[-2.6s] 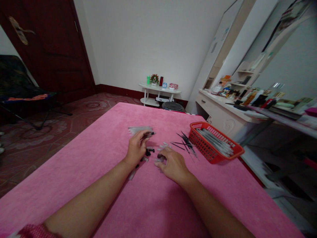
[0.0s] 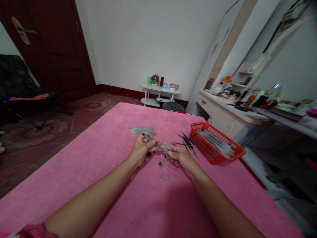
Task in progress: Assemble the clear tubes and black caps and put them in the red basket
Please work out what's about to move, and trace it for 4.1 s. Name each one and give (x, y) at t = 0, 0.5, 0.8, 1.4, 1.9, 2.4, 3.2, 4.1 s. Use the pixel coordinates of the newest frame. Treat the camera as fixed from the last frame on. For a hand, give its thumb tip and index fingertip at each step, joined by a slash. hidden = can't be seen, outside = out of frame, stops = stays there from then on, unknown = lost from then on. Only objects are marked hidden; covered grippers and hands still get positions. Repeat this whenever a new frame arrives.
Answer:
clear pen tube: (156, 144) (177, 129) (213, 132) hidden hidden hidden hidden hidden
clear pen tube: hidden (147, 137) (147, 137) (147, 138) (147, 140) (150, 143) (152, 145) (144, 135)
thin black pen refill: hidden (179, 146) (179, 146) (179, 146) (177, 148) (169, 146) (168, 148) (151, 129)
left hand: (159, 141)/(151, 138) (151, 139)/(152, 136) (145, 141)/(147, 138) (146, 142)/(148, 139) (144, 143)/(147, 141) (146, 143)/(152, 142) (148, 145)/(153, 144) (144, 137)/(147, 134)
right hand: (167, 151)/(168, 156) (184, 139)/(182, 139) (219, 137)/(220, 137) (198, 139)/(195, 137) (186, 153)/(186, 152) (178, 150)/(175, 150) (178, 150)/(176, 150) (176, 143)/(175, 141)

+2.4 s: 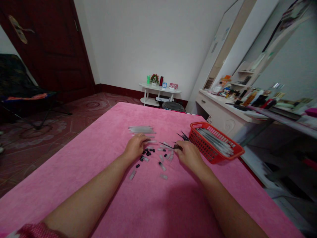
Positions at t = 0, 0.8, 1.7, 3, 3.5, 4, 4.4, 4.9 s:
clear pen tube: (150, 142) (152, 144) (143, 134) (150, 139) (156, 144) (159, 146) stops
thin black pen refill: (168, 145) (167, 147) (151, 129) hidden hidden hidden hidden hidden
left hand: (146, 142)/(151, 141) (147, 144)/(153, 143) (144, 136)/(146, 133) (148, 141)/(154, 138) (151, 145)/(157, 143) (154, 147)/(159, 146) (154, 148)/(160, 148) (155, 149)/(160, 149)
right hand: (177, 150)/(175, 149) (177, 150)/(176, 149) (176, 142)/(174, 140) (168, 148)/(170, 149) (169, 147)/(170, 145) (169, 148)/(167, 148) stops

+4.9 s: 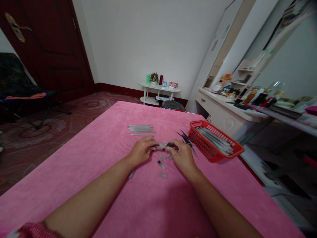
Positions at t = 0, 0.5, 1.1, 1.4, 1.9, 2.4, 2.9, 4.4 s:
right hand: (168, 147)/(167, 149) (167, 147)/(167, 148) (167, 148)/(166, 150) (167, 148)/(166, 151) (167, 149)/(166, 152) (166, 148)/(167, 155) (165, 148)/(166, 157) (164, 150)/(165, 157)

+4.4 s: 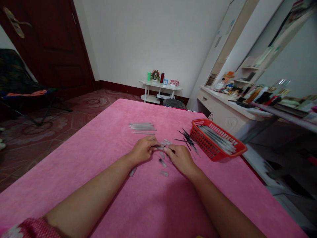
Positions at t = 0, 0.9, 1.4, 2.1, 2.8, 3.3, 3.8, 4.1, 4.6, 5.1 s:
clear pen tube: (160, 147) (160, 147) (160, 146) (161, 146) (161, 146) (160, 147) (160, 147) (160, 147) (159, 147) (147, 132)
small black cap: hidden hidden hidden hidden hidden (168, 149) (168, 149) (168, 149) (168, 149) (138, 122)
left hand: (154, 148)/(161, 148) (154, 148)/(161, 148) (154, 148)/(161, 148) (154, 147)/(161, 148) (155, 147)/(161, 148) (154, 148)/(161, 147) (155, 148)/(161, 147) (154, 148)/(161, 147) (155, 148)/(161, 148) (149, 131)/(146, 129)
right hand: (166, 148)/(166, 155) (165, 149)/(166, 155) (165, 148)/(167, 155) (166, 148)/(167, 154) (169, 147)/(171, 153) (193, 140)/(193, 141) (193, 146)/(191, 145) (188, 146)/(188, 144) (185, 147)/(185, 145) (175, 158)/(172, 154)

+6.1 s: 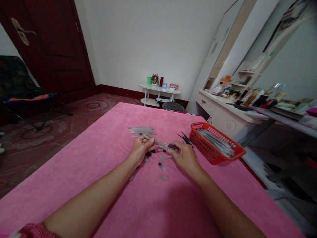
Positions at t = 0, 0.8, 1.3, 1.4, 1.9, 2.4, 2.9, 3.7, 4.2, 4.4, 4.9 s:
clear pen tube: (155, 141) (159, 145) (202, 127) (209, 125) hidden hidden hidden hidden hidden hidden hidden
clear pen tube: hidden hidden hidden hidden (149, 137) (150, 140) (153, 138) (151, 137) (144, 130) (136, 125) (143, 128)
thin black pen refill: (180, 143) (180, 143) (180, 143) (180, 143) (180, 143) (180, 144) (171, 144) (160, 137) (153, 128) hidden hidden
small black cap: (141, 134) (144, 138) (192, 117) (200, 114) hidden hidden hidden hidden hidden hidden hidden
left hand: (156, 139)/(151, 138) (163, 147)/(155, 145) (143, 130)/(144, 128) (140, 130)/(142, 128) (145, 140)/(148, 141) (142, 140)/(148, 138) (144, 141)/(154, 138) (145, 139)/(154, 137) (140, 133)/(145, 130) (136, 130)/(139, 127) (140, 132)/(144, 129)
right hand: (169, 150)/(168, 150) (171, 154)/(172, 158) unknown

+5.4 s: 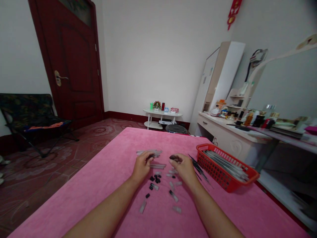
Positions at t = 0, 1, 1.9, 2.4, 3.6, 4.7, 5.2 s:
clear pen tube: (154, 155) (160, 159) (162, 160) (163, 162) (162, 161) (163, 165) (161, 164)
left hand: (152, 158)/(156, 155) (155, 161)/(161, 158) (156, 163)/(161, 160) (155, 163)/(161, 160) stops
right hand: (171, 161)/(169, 159) (171, 159)/(169, 157) (172, 160)/(169, 158) (171, 158)/(171, 166) (170, 160)/(171, 165) unknown

